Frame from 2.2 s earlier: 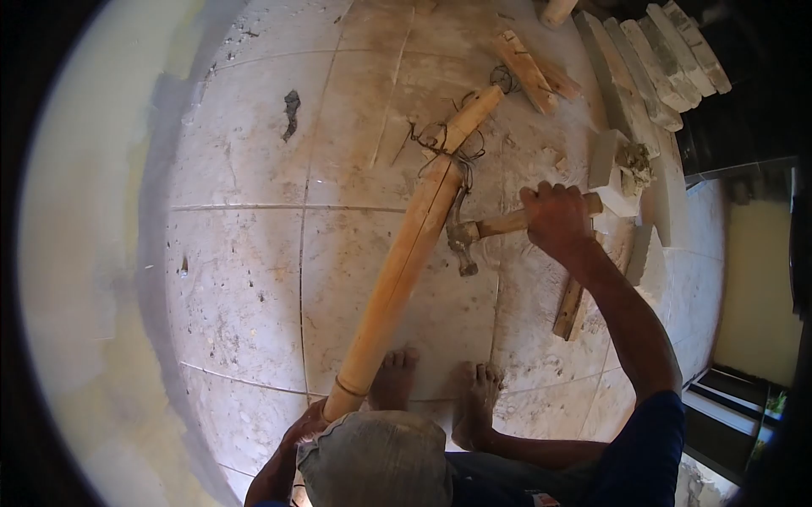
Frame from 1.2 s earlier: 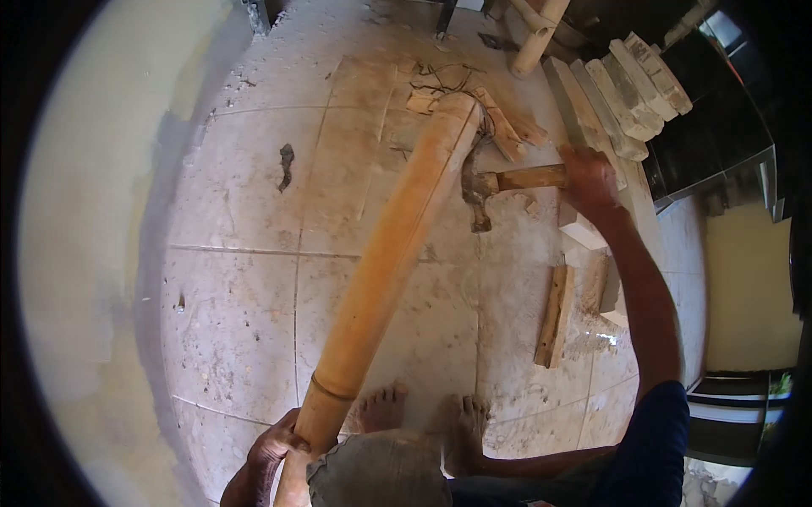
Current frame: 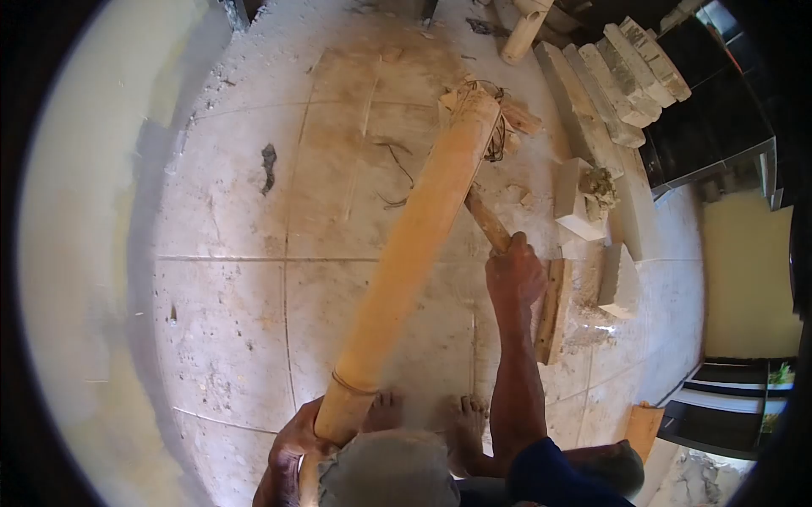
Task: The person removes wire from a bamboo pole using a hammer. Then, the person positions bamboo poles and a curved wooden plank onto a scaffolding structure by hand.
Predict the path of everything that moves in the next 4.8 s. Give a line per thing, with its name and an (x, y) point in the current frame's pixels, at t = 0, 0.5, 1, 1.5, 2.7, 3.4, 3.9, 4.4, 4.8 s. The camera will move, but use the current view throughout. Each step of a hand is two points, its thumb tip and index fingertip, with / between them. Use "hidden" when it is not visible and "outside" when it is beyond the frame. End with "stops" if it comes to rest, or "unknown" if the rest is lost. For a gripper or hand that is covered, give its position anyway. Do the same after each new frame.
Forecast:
bamboo pole with cracked end: (398, 279) (385, 270) (400, 276) (408, 272) (360, 268) (399, 295) (362, 321) (343, 315) (346, 320)
claw hammer with wooden handle: (488, 222) (514, 186) (517, 211) (516, 222) (530, 132) (544, 125) (511, 186) (493, 230) (517, 205)
short wooden block with nails: (453, 101) (444, 93) (456, 104) (456, 105) (460, 132) (500, 157) (468, 171) (453, 169) (443, 172)
tangled tie wire: (485, 99) (478, 97) (499, 111) (496, 109) (460, 97) (468, 112) (427, 151) (406, 143) (407, 142)
left hand: (334, 452)/(348, 405) (321, 445)/(340, 402) (337, 440)/(353, 402) (339, 447)/(355, 408) (321, 352)/(331, 308) (382, 374)/(400, 334) (364, 368)/(367, 321) (329, 356)/(356, 325) (329, 358)/(361, 325)
right hand: (507, 248)/(519, 243) (562, 200)/(557, 189) (556, 236)/(558, 231) (549, 248)/(554, 245) (600, 120)/(591, 105) (590, 102)/(577, 82) (573, 162)/(563, 155) (534, 257)/(542, 241) (512, 247)/(523, 229)

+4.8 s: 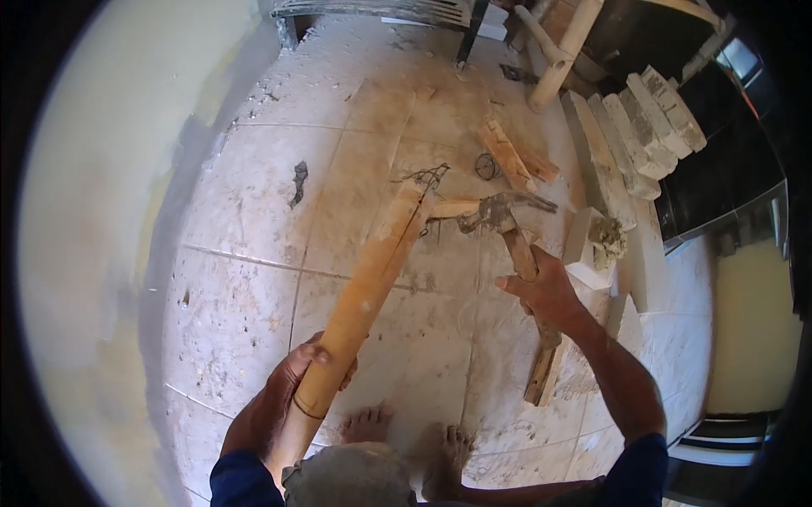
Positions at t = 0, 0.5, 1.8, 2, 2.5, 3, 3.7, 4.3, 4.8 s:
bamboo pole with cracked end: (348, 330) (347, 341) (331, 341) (331, 342) (336, 340) (321, 334) (255, 314) (236, 300) (199, 289)
claw hammer with wooden handle: (516, 243) (508, 188) (534, 146) (592, 153) (575, 120) (526, 147) (475, 294) (472, 314) (472, 314)
short wooden block with nails: (454, 208) (465, 215) (432, 189) (432, 190) (434, 196) (410, 214) (361, 212) (361, 212) (439, 222)
tangled tie wire: (425, 177) hidden (405, 166) (408, 164) (415, 161) (420, 150) (335, 177) (335, 177) hidden
left hand: (325, 359)/(361, 337) (326, 358)/(366, 336) (314, 372)/(343, 357) (316, 375)/(343, 357) (315, 386)/(347, 363) (291, 381)/(341, 348) (221, 352)/(285, 324) (231, 352)/(246, 314) (227, 362)/(215, 331)
right hand: (507, 281)/(520, 267) (510, 214)/(516, 187) (513, 165)/(531, 147) (509, 166)/(527, 145) (504, 160)/(526, 130) (510, 180)/(525, 143) (481, 311)/(488, 305) (409, 211)/(411, 205) (456, 245)/(456, 244)

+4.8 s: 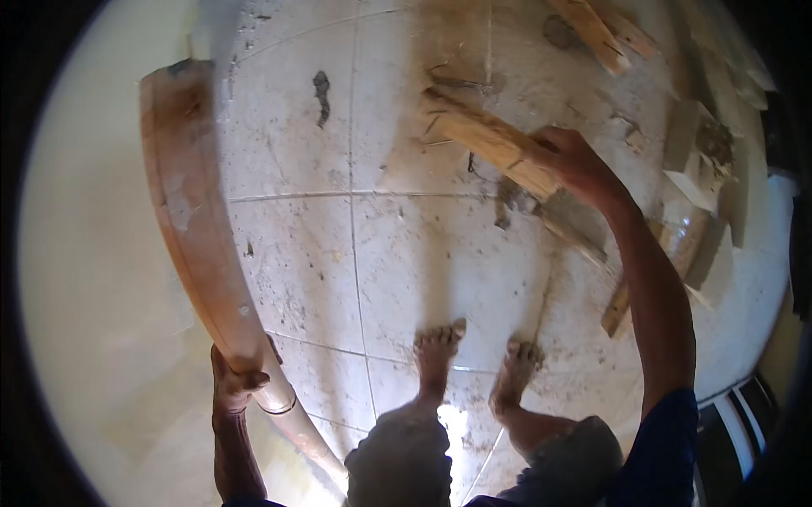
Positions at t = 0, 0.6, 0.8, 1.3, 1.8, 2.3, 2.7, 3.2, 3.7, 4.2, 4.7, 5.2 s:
bamboo pole with cracked end: (226, 311) (157, 376) (131, 400) hidden hidden hidden hidden hidden hidden hidden hidden hidden
short wooden block with nails: (492, 142) (764, 196) (710, 60) stops
left hand: (268, 378)/(257, 333) (240, 474)/(218, 422) (214, 494)/(191, 444) unknown
right hand: (526, 159)/(528, 150) (766, 238)/(756, 231) unknown

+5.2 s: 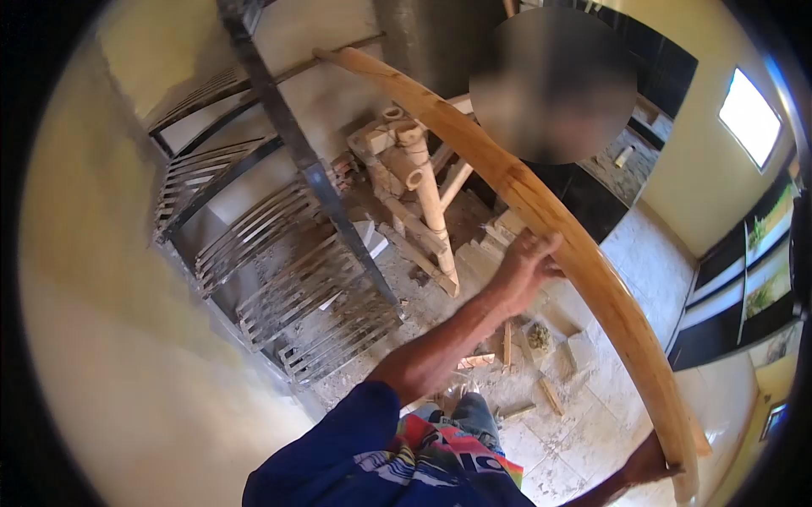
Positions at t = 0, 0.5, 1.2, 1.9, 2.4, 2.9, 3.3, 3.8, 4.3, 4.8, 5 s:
bamboo pole with cracked end: (568, 241) (550, 291) (606, 202) (676, 166) (701, 167) (747, 248) (732, 277) (685, 195) (616, 199) (605, 145) (553, 97)
left hand: (552, 235)/(559, 230) (495, 213)/(500, 205) (582, 158)/(587, 160) (653, 137)/(672, 158) (682, 158)/(692, 186) (623, 169)/(624, 160) (600, 175)/(598, 157) (617, 198)/(611, 180) (642, 216)/(627, 213) (586, 100)/(586, 110) (530, 63)/(541, 70)
right hand: (682, 464)/(692, 422) (643, 428)/(640, 392) (676, 344)/(701, 349) unknown

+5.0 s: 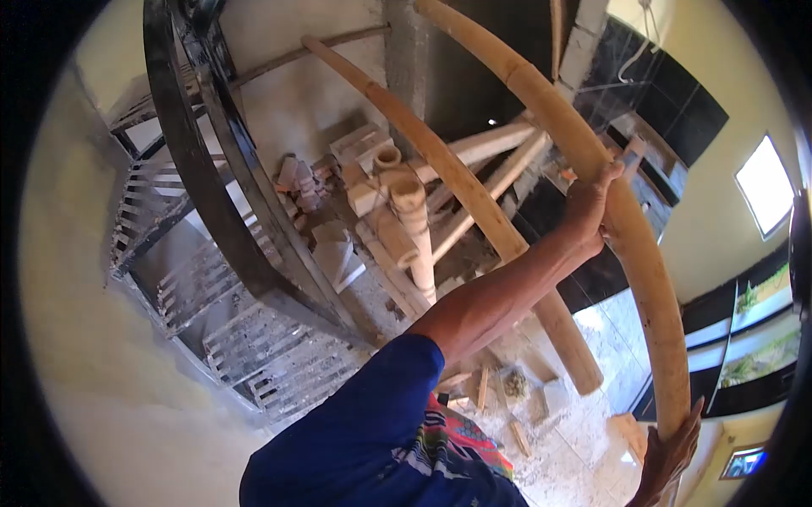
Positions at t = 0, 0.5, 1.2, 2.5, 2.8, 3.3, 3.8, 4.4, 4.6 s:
bamboo pole with cracked end: (622, 215) (504, 129) (478, 113) (472, 134) (485, 140) (517, 169) (539, 191) (510, 127) (506, 126)
left hand: (614, 166)/(618, 168) (457, 64)/(468, 77) (405, 52)/(414, 65) (427, 88)/(418, 80) (431, 86)/(420, 77) (439, 89)/(430, 80) (441, 91)/(436, 80) (447, 95)/(439, 81) (447, 97)/(439, 84)
right hand: (660, 435)/(705, 400) (615, 361)/(654, 324) (547, 199)/(568, 163) (493, 177)/(515, 152) (536, 199)/(555, 174) (564, 254)/(588, 219) (560, 239)/(583, 205) (572, 209)/(581, 175) (572, 209)/(581, 174)

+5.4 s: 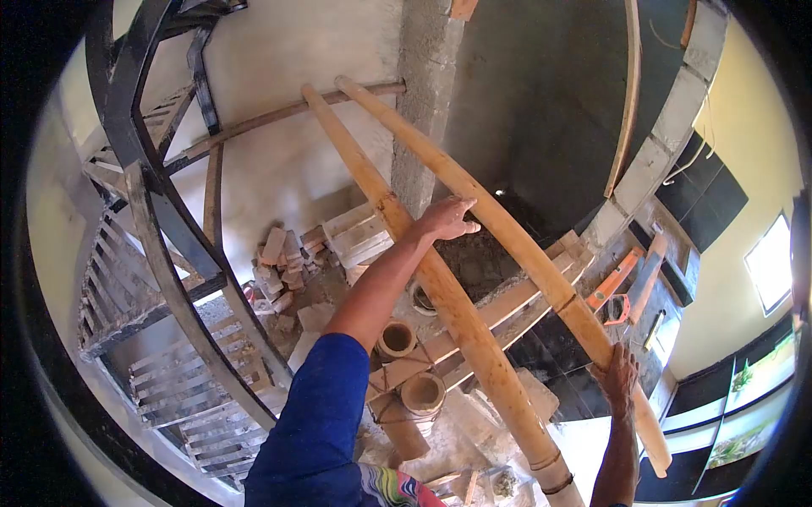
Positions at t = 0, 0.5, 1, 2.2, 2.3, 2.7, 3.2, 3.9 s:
bamboo pole with cracked end: (518, 245) (525, 253) (527, 257) (550, 281) (549, 280) (558, 283) (563, 287) (636, 362)
thick speckled bamboo pole: (450, 304) (450, 304) (450, 304) (477, 317) (476, 316) (480, 322) stops
left hand: (476, 227)/(470, 197) (479, 223)/(472, 196) (397, 185)/(363, 163) (411, 175)/(388, 172) (409, 172)/(383, 169) (418, 173)/(387, 170) (429, 185)/(409, 161) (414, 177)/(430, 174)
right hand: (592, 370)/(615, 349) (587, 372)/(614, 351) (587, 371)/(612, 353) (586, 371)/(612, 348) (587, 370)/(614, 346) (587, 363)/(613, 341) (586, 360)/(616, 328) (630, 455)/(664, 439)

